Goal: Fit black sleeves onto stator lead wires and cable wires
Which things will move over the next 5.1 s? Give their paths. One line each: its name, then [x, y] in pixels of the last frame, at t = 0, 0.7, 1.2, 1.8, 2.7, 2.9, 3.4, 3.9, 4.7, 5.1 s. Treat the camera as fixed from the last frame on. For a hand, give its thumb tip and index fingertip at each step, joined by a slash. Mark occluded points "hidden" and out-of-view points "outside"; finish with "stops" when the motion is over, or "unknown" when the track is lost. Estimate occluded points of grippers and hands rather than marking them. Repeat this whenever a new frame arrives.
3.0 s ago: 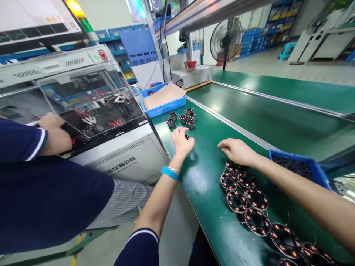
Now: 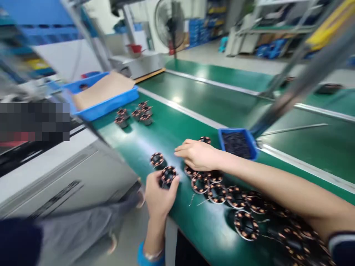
copper-wound stator: [168, 176] [184, 180] stops
copper-wound stator: [158, 160] [161, 159] [164, 162] [168, 165] [169, 164] [170, 164] [173, 163] stops
copper-wound stator: [146, 118] [146, 118] [146, 118] [146, 118] [146, 118] [146, 118] [146, 118] [154, 122] [167, 145] [168, 145]
left hand: [177, 175]/[165, 172] [166, 162]/[159, 154] [172, 165]/[164, 153] [176, 169]/[168, 159] [173, 171]/[168, 160] [175, 169]/[167, 161] [176, 166]/[171, 158] [157, 126]/[155, 125] [169, 152]/[170, 148] [169, 152]/[171, 148]
right hand: [186, 158]/[180, 161] [229, 147]/[230, 146] [240, 147]/[245, 148] [180, 158]/[182, 160] [179, 158]/[179, 160] [181, 160]/[178, 162] [187, 153]/[185, 150] [229, 149]/[229, 148] [178, 139]/[177, 142] [178, 139]/[176, 142]

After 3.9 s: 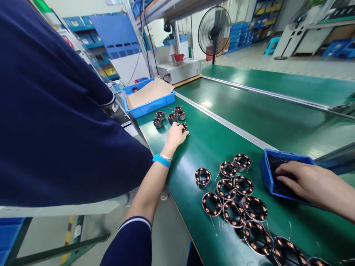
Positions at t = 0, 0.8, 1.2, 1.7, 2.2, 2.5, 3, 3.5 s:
copper-wound stator: [185, 128] [196, 155] [196, 155] [196, 154] [197, 154] [202, 159] stops
copper-wound stator: [181, 115] [181, 115] [181, 115] [181, 115] [181, 115] [181, 115] [198, 126] [211, 143]
left hand: [188, 132]/[186, 131] [197, 162]/[199, 158] [197, 163]/[199, 159] [198, 162]/[199, 158] [201, 163]/[200, 157] [194, 141]/[198, 133] [198, 133]/[199, 133] [211, 140]/[213, 135]
right hand: [274, 177]/[274, 176] [209, 151]/[207, 154] [208, 151]/[206, 153] [205, 153]/[204, 154] [208, 164]/[206, 163] [274, 161]/[270, 161] [288, 169]/[286, 174] [236, 144]/[230, 146]

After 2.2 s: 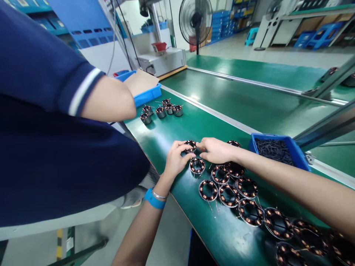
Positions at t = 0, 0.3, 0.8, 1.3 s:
copper-wound stator: [178, 110] [178, 110] [188, 119] [203, 134]
left hand: [194, 154]/[193, 149] [185, 134]/[189, 125] [189, 126]/[189, 126] [202, 131]/[203, 126]
right hand: [201, 154]/[199, 154] [260, 144]/[257, 145] [272, 150]/[271, 155] [226, 132]/[221, 135]

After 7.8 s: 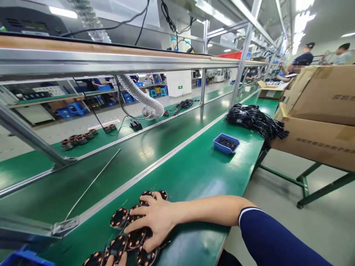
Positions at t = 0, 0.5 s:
cluster of copper-wound stators: [136, 229] [131, 218]
right hand: [144, 252]/[126, 229] [143, 222]/[128, 213]

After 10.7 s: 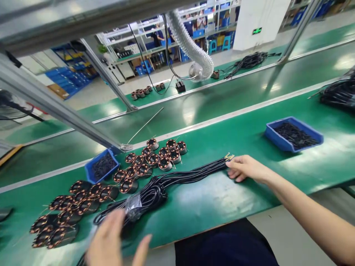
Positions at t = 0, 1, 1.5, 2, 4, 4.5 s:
blue bin of black sleeves: [293, 135] [262, 139] [261, 140] stops
right hand: [226, 166]/[230, 167] [255, 140]/[252, 141] unknown

